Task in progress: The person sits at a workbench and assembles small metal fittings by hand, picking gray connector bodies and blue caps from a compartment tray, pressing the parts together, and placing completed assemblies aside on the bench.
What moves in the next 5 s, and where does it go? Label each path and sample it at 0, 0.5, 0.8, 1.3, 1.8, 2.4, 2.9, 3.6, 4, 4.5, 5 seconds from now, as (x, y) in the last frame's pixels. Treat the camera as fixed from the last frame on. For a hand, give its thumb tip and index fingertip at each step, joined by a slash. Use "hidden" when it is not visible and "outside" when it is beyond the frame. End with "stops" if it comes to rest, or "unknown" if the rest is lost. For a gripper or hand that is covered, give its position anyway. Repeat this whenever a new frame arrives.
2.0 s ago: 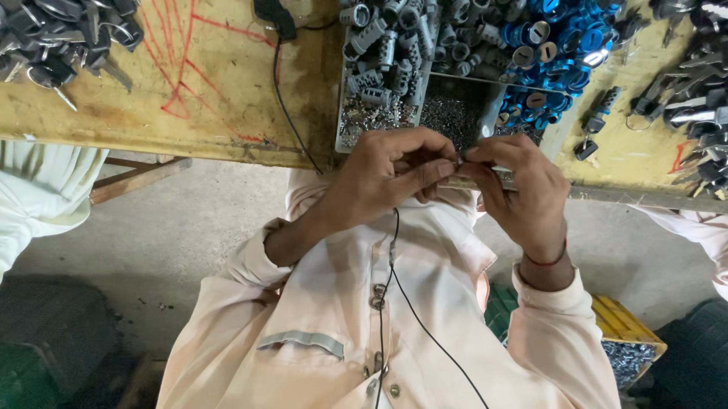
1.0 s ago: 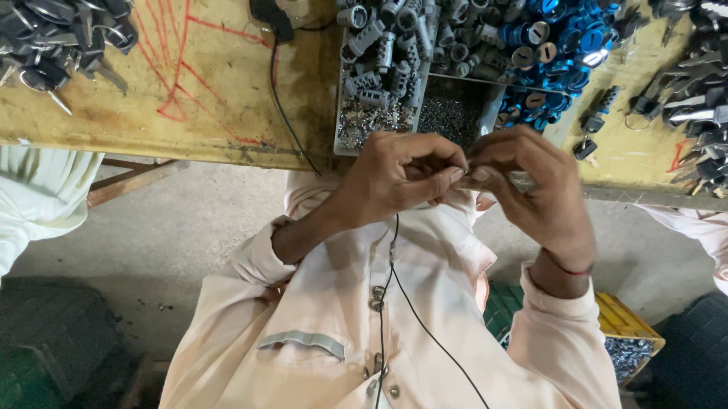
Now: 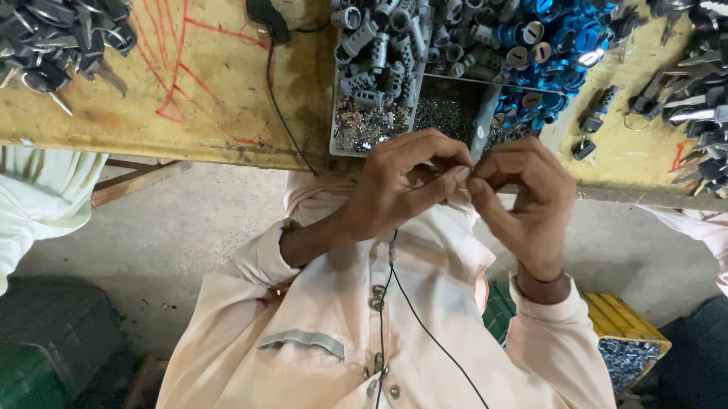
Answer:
gray lock cylinder body: hidden hidden hidden hidden hidden (356, 110) (410, 190) (435, 202) (425, 194) (440, 189) (442, 194)
tiny metal lock insert: (470, 172) (463, 176) (437, 170) (413, 193) (422, 192) (400, 245) (396, 200) hidden hidden hidden hidden
left hand: (461, 175)/(464, 161) (450, 179)/(456, 165) (429, 173)/(438, 164) (396, 194)/(406, 189) (414, 199)/(423, 192) (391, 243)/(391, 237) (388, 202)/(389, 195) (433, 228)/(419, 195) (421, 204)/(423, 192) (432, 198)/(437, 189) (435, 203)/(437, 194)
right hand: (477, 175)/(488, 165) (463, 180)/(473, 170) (453, 175)/(457, 171) (419, 197)/(433, 179) (438, 196)/(433, 191) (363, 130)/(360, 105) (413, 193)/(410, 172) (436, 203)/(438, 182) (500, 156)/(504, 149) (507, 148)/(509, 133) (513, 150)/(516, 144)

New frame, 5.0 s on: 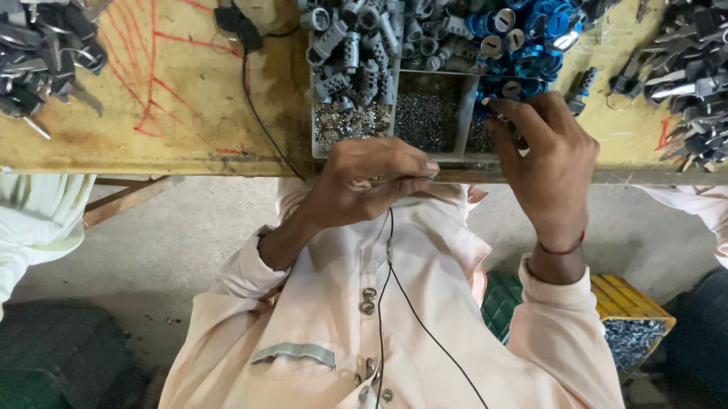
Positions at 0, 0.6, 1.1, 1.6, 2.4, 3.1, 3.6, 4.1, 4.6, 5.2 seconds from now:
black keys with blue-capped lock cylinder: (579, 98) (579, 98) (579, 98) (579, 98) (507, 170) hidden hidden hidden hidden hidden
gray lock cylinder body: (430, 174) (451, 191) (465, 178) (448, 188) (496, 212) hidden hidden hidden hidden hidden
blue lock cap: (487, 109) (467, 187) (465, 189) (462, 191) (506, 213) hidden hidden hidden hidden hidden
tiny metal lock insert: hidden hidden hidden hidden hidden hidden hidden hidden (457, 168) (442, 163)
left hand: (424, 185)/(425, 174) (436, 212)/(445, 204) (456, 215)/(484, 188) (449, 196)/(461, 174) (478, 217)/(499, 193) (421, 216)/(415, 214) (375, 159)/(379, 157) (400, 167)/(385, 152) (440, 176)/(446, 161) (432, 169)/(437, 156)
right hand: (498, 124)/(500, 117) (478, 190)/(472, 175) (467, 202)/(473, 168) (593, 138)/(627, 120) (525, 195)/(584, 205) (525, 155)/(621, 78) (440, 152)/(453, 142) (466, 130)/(467, 126) (469, 161)/(453, 169) (452, 155)/(451, 126)

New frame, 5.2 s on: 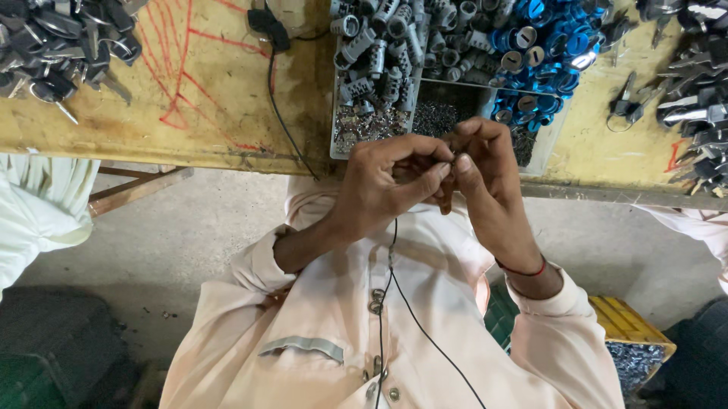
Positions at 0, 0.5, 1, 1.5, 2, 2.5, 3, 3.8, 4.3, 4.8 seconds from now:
gray lock cylinder body: hidden hidden hidden hidden hidden hidden hidden hidden (409, 170) (423, 185)
tiny metal lock insert: (452, 164) (448, 165) (455, 162) (471, 189) (463, 188) (457, 195) (439, 206) (411, 227) (387, 178) (415, 189)
left hand: (442, 168)/(447, 157) (440, 171)/(443, 159) (447, 168)/(450, 155) (459, 191)/(464, 184) (450, 191)/(459, 179) (444, 194)/(453, 183) (435, 207)/(440, 203) (401, 229)/(408, 224) (376, 181)/(384, 176) (408, 196)/(404, 192)
right hand: (461, 156)/(462, 129) (510, 148)/(523, 147) (519, 145)/(525, 143) (471, 199)/(479, 191) (466, 196)/(473, 190) (462, 197)/(468, 196) (443, 208)/(454, 202) (384, 117)/(401, 89) (416, 168)/(420, 148) (441, 189)/(425, 172)

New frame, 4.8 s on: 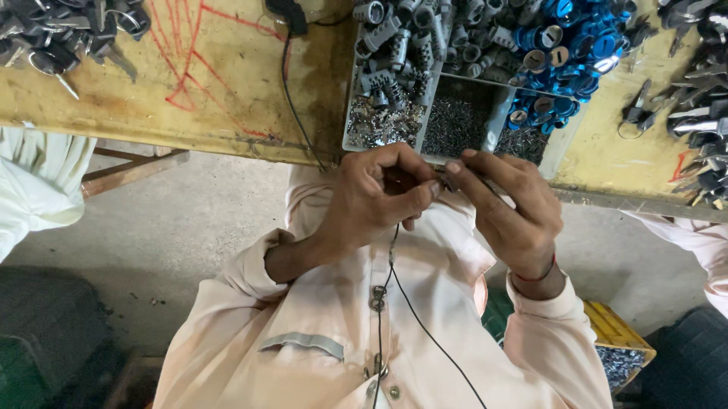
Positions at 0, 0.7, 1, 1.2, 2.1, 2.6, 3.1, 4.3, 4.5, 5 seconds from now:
pair of black keys on a ring: (638, 115) (638, 115) (638, 115) (638, 115) (638, 115) (638, 115) (638, 115) (655, 116) (640, 120) (650, 205)
gray lock cylinder body: (448, 178) (456, 176) (468, 181) (445, 183) (463, 155) (484, 171) (485, 162) (466, 162) (466, 164) (477, 177)
blue lock cap: hidden hidden hidden hidden (528, 144) (483, 176) hidden (474, 170) (473, 170) (483, 180)
tiny metal lock insert: (439, 182) (455, 174) hidden hidden hidden hidden hidden hidden hidden hidden
left hand: (432, 188)/(426, 185) (452, 179)/(442, 176) (470, 198)/(471, 162) (457, 189)/(459, 173) (472, 156)/(479, 142) (481, 178)/(497, 166) (478, 191)/(508, 162) (470, 159)/(497, 139) (477, 164)/(501, 144) (486, 182)/(515, 159)
right hand: (466, 183)/(454, 165) (479, 167)/(477, 161) (468, 179)/(482, 156) (522, 178)/(533, 161) (576, 122)/(580, 107) (521, 166)/(521, 156) (498, 183)/(512, 148) (646, 121)/(651, 106) (634, 130)/(645, 116) (662, 168)/(655, 163)

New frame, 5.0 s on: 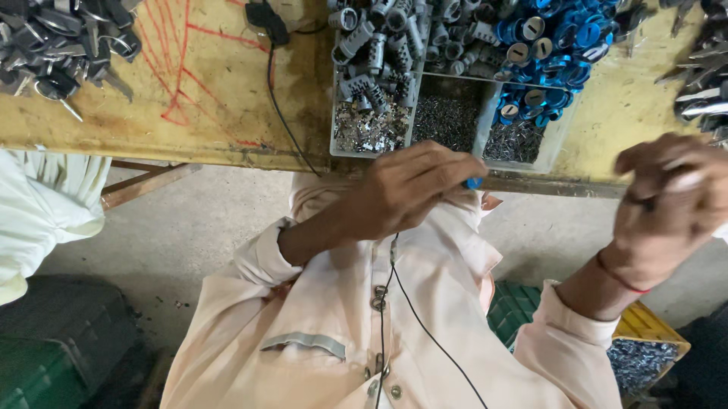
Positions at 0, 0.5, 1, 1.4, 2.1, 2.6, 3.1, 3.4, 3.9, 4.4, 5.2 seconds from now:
pair of black keys on a ring: (648, 202) (632, 161) (619, 126) (603, 145) stops
gray lock cylinder body: (461, 182) (538, 143) (622, 101) (614, 106) stops
blue lock cap: (473, 183) (516, 163) (565, 141) (611, 120) stops
tiny metal lock insert: hidden hidden hidden hidden hidden hidden (396, 156) (433, 153) (447, 173) stops
left hand: (457, 191)/(479, 168) (447, 219)/(460, 203) (417, 152)/(418, 134) (393, 154)/(399, 145) (392, 160)/(393, 143) (381, 150)/(382, 125) (392, 154)/(393, 143) (419, 152)/(427, 138) (437, 170)/(450, 158) (438, 181)/(440, 172) (443, 178)/(442, 170)
right hand: (648, 166)/(640, 161) (490, 215)/(466, 177) (604, 141)/(658, 109) (455, 159)/(466, 155) (441, 147)/(450, 138) (457, 136)/(452, 127) (456, 134)/(453, 133) (450, 150)/(450, 148) (451, 170)/(455, 165) (494, 168)/(501, 163) (525, 141)/(534, 139)

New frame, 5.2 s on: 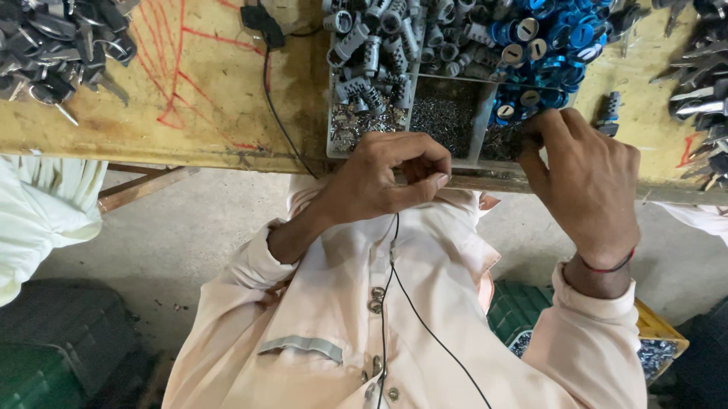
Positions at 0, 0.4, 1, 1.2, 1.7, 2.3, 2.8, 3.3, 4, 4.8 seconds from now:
gray lock cylinder body: hidden hidden hidden hidden hidden hidden (400, 197) (426, 188) (429, 188) (444, 179)
tiny metal lock insert: (447, 177) (448, 171) (456, 198) (451, 200) (443, 206) (391, 227) (387, 205) (416, 194) hidden hidden
left hand: (441, 179)/(440, 171) (441, 174)/(442, 166) (438, 199)/(448, 189) (437, 201)/(445, 194) (428, 208)/(431, 199) (382, 228)/(388, 224) (380, 205)/(386, 196) (410, 200)/(402, 195) (421, 201)/(423, 187) (442, 189)/(445, 174)
right hand: (524, 140)/(533, 138) (529, 142)/(539, 145) (463, 199)/(464, 197) (465, 202)/(462, 198) (452, 199)/(461, 198) (369, 141)/(379, 122) (408, 194)/(410, 172) (440, 183)/(428, 176) (486, 156)/(491, 148) (492, 141)/(496, 137)

